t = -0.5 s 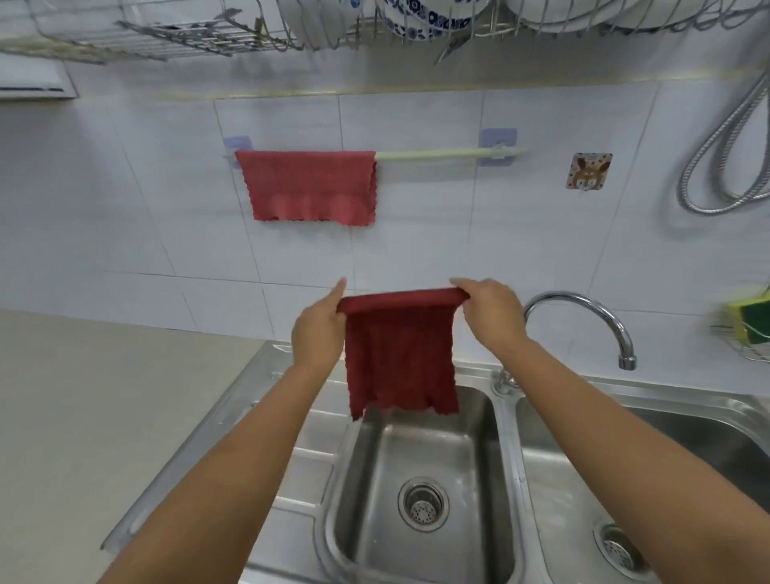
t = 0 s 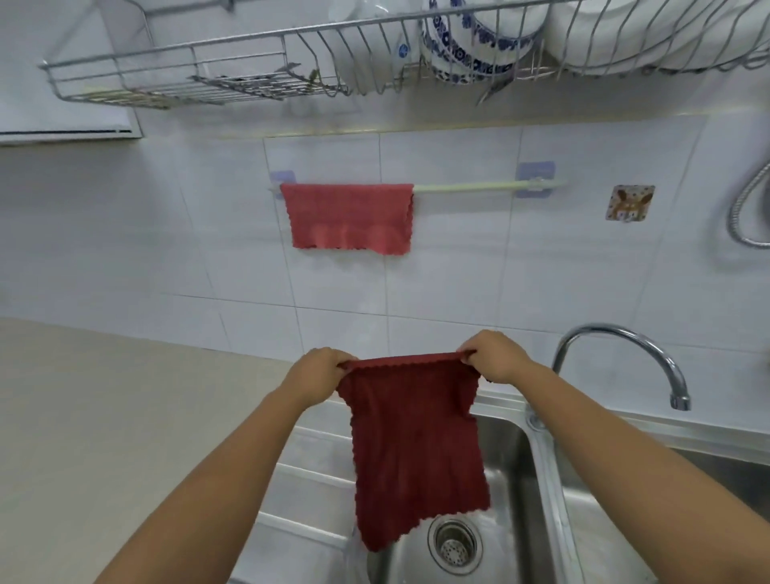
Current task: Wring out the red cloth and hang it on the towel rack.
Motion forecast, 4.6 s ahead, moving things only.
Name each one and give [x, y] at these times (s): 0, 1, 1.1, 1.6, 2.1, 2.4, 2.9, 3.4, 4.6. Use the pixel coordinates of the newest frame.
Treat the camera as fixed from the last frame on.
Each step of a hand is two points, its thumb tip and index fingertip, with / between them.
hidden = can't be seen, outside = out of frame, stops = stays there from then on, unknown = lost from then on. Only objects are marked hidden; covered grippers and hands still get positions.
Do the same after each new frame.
dark red cloth: [415, 443] [410, 408] [416, 411] [434, 429] [440, 366] [446, 341] [453, 238] [457, 226] [453, 224]
left hand: [346, 367]/[362, 369] [335, 359]/[357, 356] [345, 369]/[366, 367] [365, 370]/[388, 369] [376, 321]/[395, 320] [393, 275]/[389, 276] [406, 180]/[409, 186] [414, 180]/[411, 158] [403, 193]/[394, 188]
right hand: [474, 359]/[465, 371] [483, 357]/[457, 361] [490, 369]/[463, 370] [518, 371]/[492, 375] [505, 338]/[524, 338] [510, 291]/[513, 287] [529, 177]/[536, 171] [510, 184]/[514, 183] [519, 179]/[520, 186]

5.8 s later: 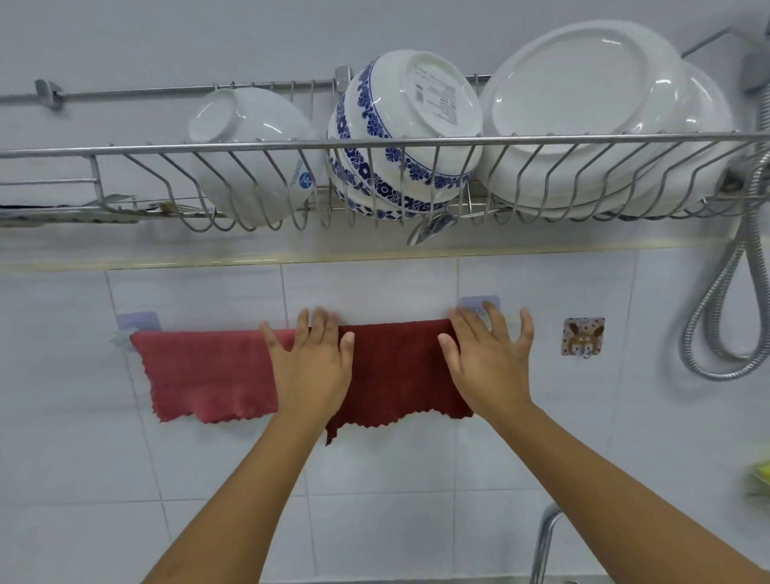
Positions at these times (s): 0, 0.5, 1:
left hand: [345, 331]/[331, 307] [335, 340]/[309, 304] [345, 353]/[323, 315]
right hand: [446, 334]/[457, 314] [455, 356]/[468, 325] [438, 341]/[457, 306]

